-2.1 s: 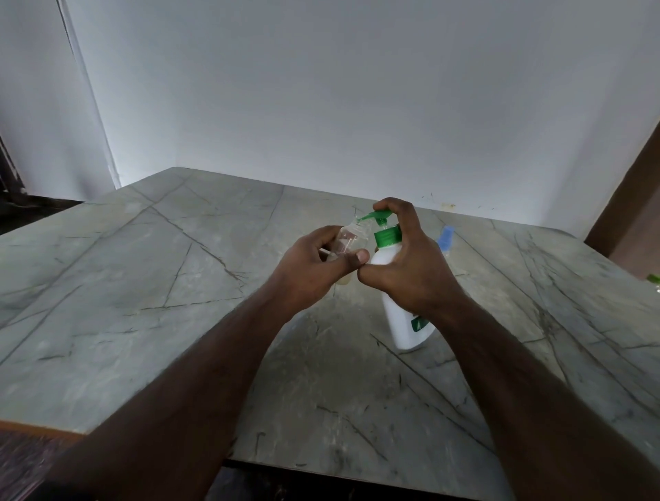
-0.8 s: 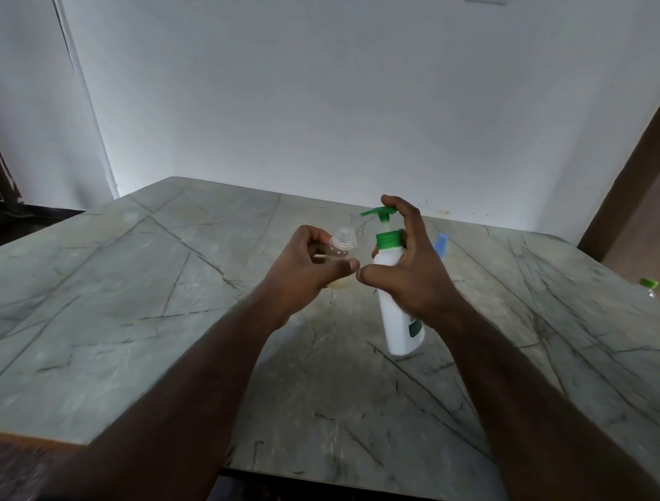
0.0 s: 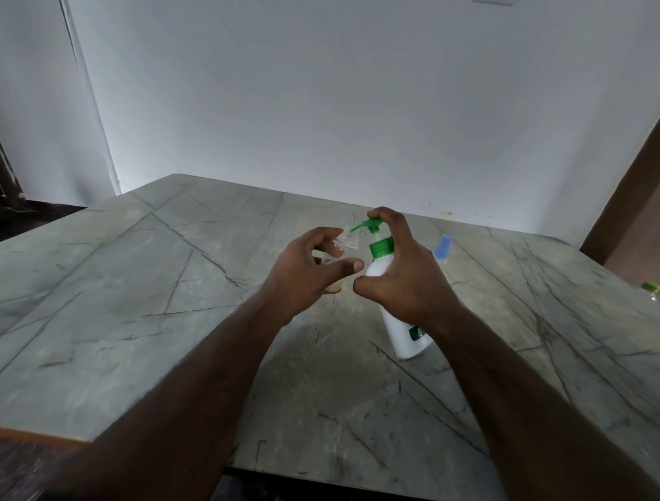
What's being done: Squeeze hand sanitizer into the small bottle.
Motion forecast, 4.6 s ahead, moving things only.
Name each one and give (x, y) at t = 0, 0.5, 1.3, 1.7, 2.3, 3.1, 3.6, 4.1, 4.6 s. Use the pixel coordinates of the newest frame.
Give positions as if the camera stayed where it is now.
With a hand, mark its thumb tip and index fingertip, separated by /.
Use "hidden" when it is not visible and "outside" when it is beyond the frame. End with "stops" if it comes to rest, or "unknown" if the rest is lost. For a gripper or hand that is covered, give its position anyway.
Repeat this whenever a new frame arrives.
left hand: (358, 261)/(343, 232) (358, 261)/(343, 232) (357, 260)/(341, 233) (358, 262)/(342, 234) (358, 260)/(340, 231) (358, 260)/(343, 232) (358, 260)/(341, 231) (360, 260)/(342, 232) (350, 262)/(358, 249)

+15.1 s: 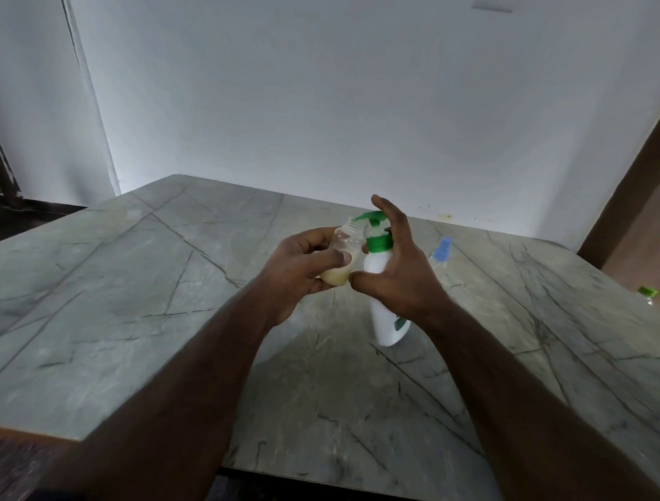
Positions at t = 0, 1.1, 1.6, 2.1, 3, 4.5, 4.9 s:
small clear plastic bottle: (341, 255) (346, 259) (345, 260) (352, 262) (354, 252) stops
left hand: (344, 260)/(351, 238) (345, 265)/(356, 245) (346, 264)/(355, 243) (349, 265)/(360, 247) (357, 253)/(365, 233) (359, 256)/(359, 228) (361, 257)/(360, 228)
right hand: (345, 281)/(371, 201) (409, 217)/(399, 211) (396, 219)/(390, 226) (390, 207)/(391, 213) (402, 209)/(386, 204) (389, 207)/(380, 215) (387, 208)/(379, 214)

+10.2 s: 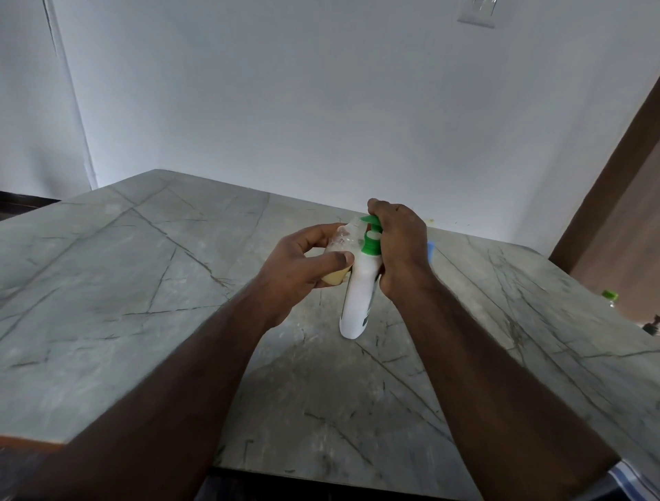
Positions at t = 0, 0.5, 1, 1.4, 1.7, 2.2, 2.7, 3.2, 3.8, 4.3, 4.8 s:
right hand: (370, 204)/(369, 217) (383, 183)/(365, 211) (371, 208)/(367, 214) (363, 198)/(358, 217) (365, 210)/(363, 218) (365, 211)/(363, 215) (363, 211)/(362, 217) (363, 210)/(362, 217) (365, 204)/(363, 219) stops

